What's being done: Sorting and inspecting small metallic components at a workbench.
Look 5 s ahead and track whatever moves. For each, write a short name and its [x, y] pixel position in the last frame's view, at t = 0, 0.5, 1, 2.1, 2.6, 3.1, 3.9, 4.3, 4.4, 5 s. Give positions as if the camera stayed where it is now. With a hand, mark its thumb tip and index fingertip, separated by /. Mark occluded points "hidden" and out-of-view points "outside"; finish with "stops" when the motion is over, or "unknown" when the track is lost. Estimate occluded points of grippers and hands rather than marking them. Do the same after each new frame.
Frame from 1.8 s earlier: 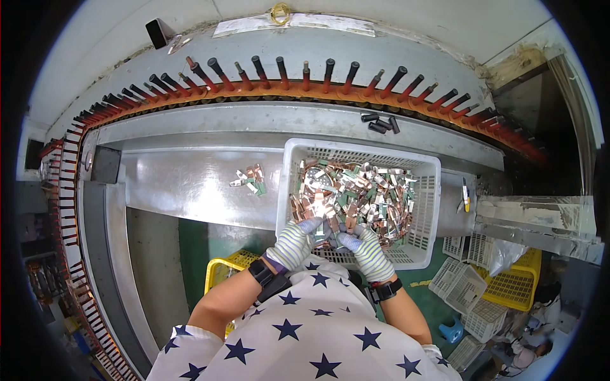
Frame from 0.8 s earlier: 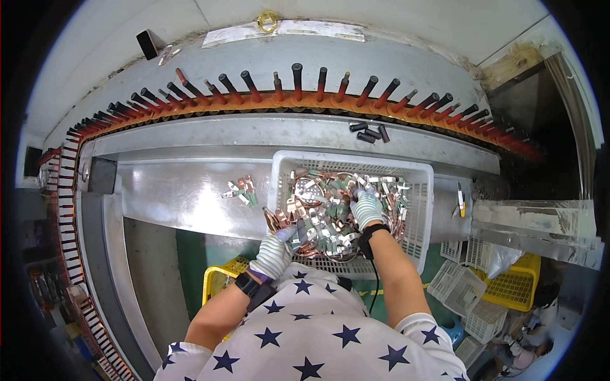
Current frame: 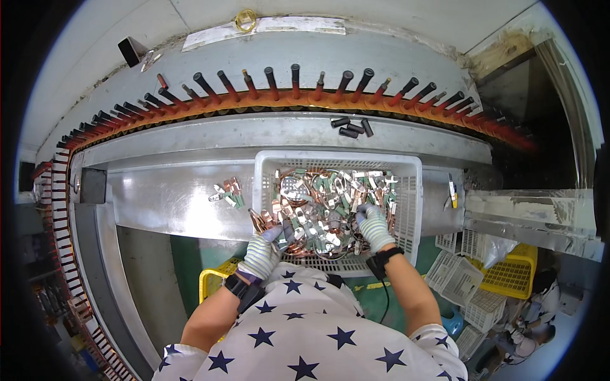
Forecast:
bunch of copper metal strips: [263, 222] [267, 222] [286, 228] [279, 234] [282, 229] [282, 227] [284, 228] [283, 232] [283, 233] [281, 237]
copper strip with green tab: hidden hidden [314, 235] [304, 230] [306, 225] [305, 225] [312, 226] [311, 228] [314, 227] hidden
left hand: [279, 230]/[285, 225] [282, 230]/[288, 226] [293, 241]/[298, 232] [295, 251]/[298, 232] [295, 246]/[298, 229] [297, 246]/[298, 226] [297, 244]/[303, 228] [296, 247]/[304, 233] [297, 249]/[306, 235] [295, 258]/[309, 239]
right hand: [356, 220]/[357, 212] [361, 203]/[365, 202] [328, 232]/[324, 224] [312, 236]/[313, 218] [316, 230]/[312, 217] [315, 228]/[313, 215] [311, 235]/[300, 225] [307, 239]/[298, 229] [309, 238]/[301, 229] [343, 225]/[339, 217]

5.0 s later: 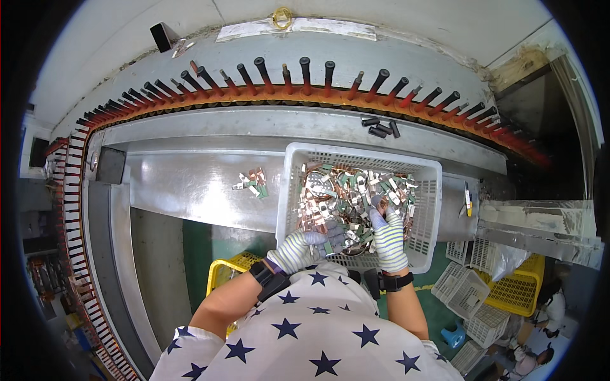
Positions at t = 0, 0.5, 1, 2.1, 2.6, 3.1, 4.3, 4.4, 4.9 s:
bunch of copper metal strips: [314, 218] [320, 219] [321, 208] [313, 212] [323, 218] [316, 218] [323, 200] [322, 201] [326, 206]
copper strip with green tab: [382, 206] [337, 217] hidden hidden hidden hidden hidden hidden hidden
copper strip with silver tip: hidden hidden hidden [396, 193] [347, 231] [341, 224] hidden hidden hidden
left hand: [327, 239]/[340, 223] [334, 237]/[341, 229] [331, 224]/[337, 224] [327, 230]/[330, 221] [336, 237]/[342, 220] [331, 238]/[336, 224] [335, 219]/[337, 210] [334, 220]/[336, 210] [336, 224]/[340, 219]
right hand: [374, 211]/[370, 204] [337, 222]/[333, 214] [406, 198]/[412, 195] [397, 198]/[397, 193] [360, 224]/[355, 212] [357, 215]/[351, 208] [395, 198]/[402, 188] [398, 198]/[402, 190] [389, 217]/[382, 214]

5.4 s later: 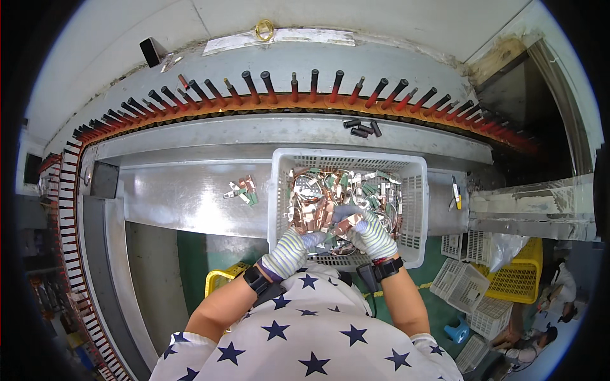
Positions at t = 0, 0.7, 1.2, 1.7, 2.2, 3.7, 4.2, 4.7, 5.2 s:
bunch of copper metal strips: [310, 217] [306, 213] [310, 212] [309, 205] [305, 203] [305, 212] [307, 207] [306, 204] [303, 201]
copper strip with green tab: [344, 226] [336, 212] [334, 208] hidden hidden hidden hidden hidden hidden
left hand: [325, 237]/[330, 224] [321, 231]/[325, 217] [327, 231]/[330, 217] [321, 223]/[324, 221] [317, 221]/[320, 217] [320, 230]/[323, 220] [321, 226]/[324, 215] [319, 220]/[320, 214] [316, 217]/[317, 207]
right hand: [353, 227]/[340, 217] [335, 225]/[330, 213] [335, 220]/[331, 213] [358, 199]/[362, 188] [372, 191]/[374, 185] [351, 204]/[340, 203] [352, 198]/[342, 199] [368, 195]/[364, 193] [384, 183]/[389, 173]

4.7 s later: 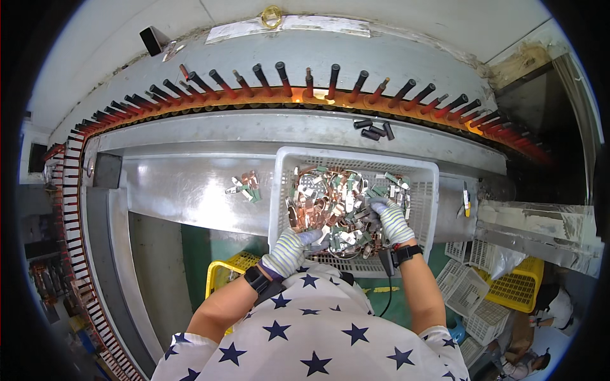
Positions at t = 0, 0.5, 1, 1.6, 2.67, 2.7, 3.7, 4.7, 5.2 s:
bunch of copper metal strips: [310, 215] [307, 211] [305, 216] [303, 222] [301, 220] [302, 220] [316, 216] [298, 218] [296, 225]
copper strip with green tab: hidden hidden [367, 212] [336, 227] [336, 229] [337, 227] hidden hidden hidden
copper strip with silver tip: hidden hidden hidden hidden hidden hidden hidden [333, 224] [324, 231]
right hand: [377, 205]/[372, 202] [394, 190]/[401, 180] [386, 205]/[388, 192] [340, 238]/[343, 226] [340, 234]/[337, 229] [340, 234]/[337, 229] [388, 198]/[390, 194] [350, 238]/[349, 234] [331, 250]/[331, 248]

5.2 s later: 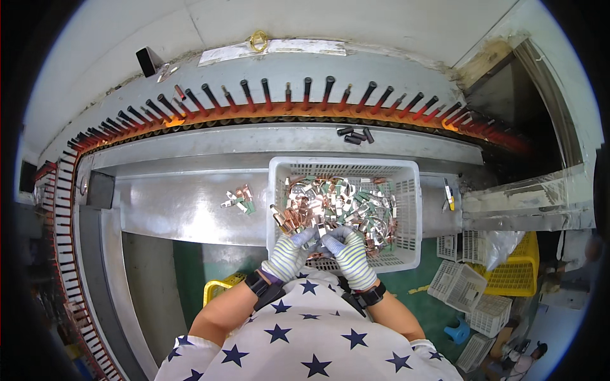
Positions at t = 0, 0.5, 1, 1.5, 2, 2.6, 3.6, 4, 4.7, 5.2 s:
bunch of copper metal strips: [294, 218] [297, 219] [301, 217] [292, 208] [291, 208] [296, 217] [301, 218] [301, 209] [298, 202] [293, 212]
copper strip with silver tip: hidden hidden hidden hidden hidden [351, 213] [324, 217] [324, 207] hidden hidden
left hand: [311, 231]/[313, 221] [313, 232]/[316, 220] [320, 232]/[321, 225] [312, 219]/[311, 213] [309, 222]/[308, 212] [315, 235]/[316, 223] [318, 233]/[318, 223] [316, 225]/[316, 215] [311, 214]/[312, 207] [309, 226]/[310, 221]
right hand: [328, 238]/[328, 238] [327, 238]/[326, 238] [323, 237]/[324, 235] [347, 211]/[349, 205] [356, 213]/[363, 209] [350, 231]/[356, 218] [329, 232]/[328, 229] [324, 228]/[325, 225] [355, 205]/[358, 203] [340, 223]/[333, 224]

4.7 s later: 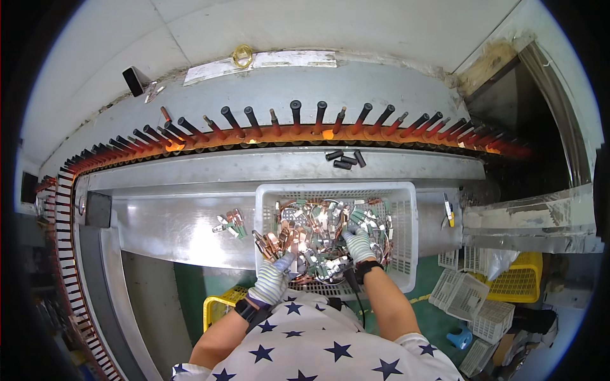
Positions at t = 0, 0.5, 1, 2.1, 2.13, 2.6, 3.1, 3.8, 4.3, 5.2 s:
bunch of copper metal strips: [276, 244] [271, 257] [262, 263] [259, 239] [259, 239] [262, 245] [264, 263] [258, 273] [265, 269] [271, 247]
copper strip with green tab: hidden [308, 262] [295, 263] hidden hidden hidden hidden hidden hidden hidden
copper strip with green tab: hidden hidden hidden hidden hidden [332, 243] [315, 269] [303, 284] [300, 274] [297, 243]
left hand: [291, 256]/[291, 247] [287, 271]/[289, 264] [282, 277]/[283, 267] [276, 251]/[277, 246] [276, 250]/[278, 247] [275, 257]/[278, 252] [281, 275]/[284, 268] [276, 287]/[278, 279] [284, 283]/[285, 272] [288, 266]/[288, 253]
right hand: [342, 234]/[346, 231] [318, 268]/[313, 266] [306, 283]/[302, 279] [324, 244]/[332, 241] [327, 244]/[337, 240] [330, 245]/[330, 245] [315, 278]/[314, 273] [305, 290]/[304, 286] [303, 283]/[304, 278] [296, 258]/[297, 254]

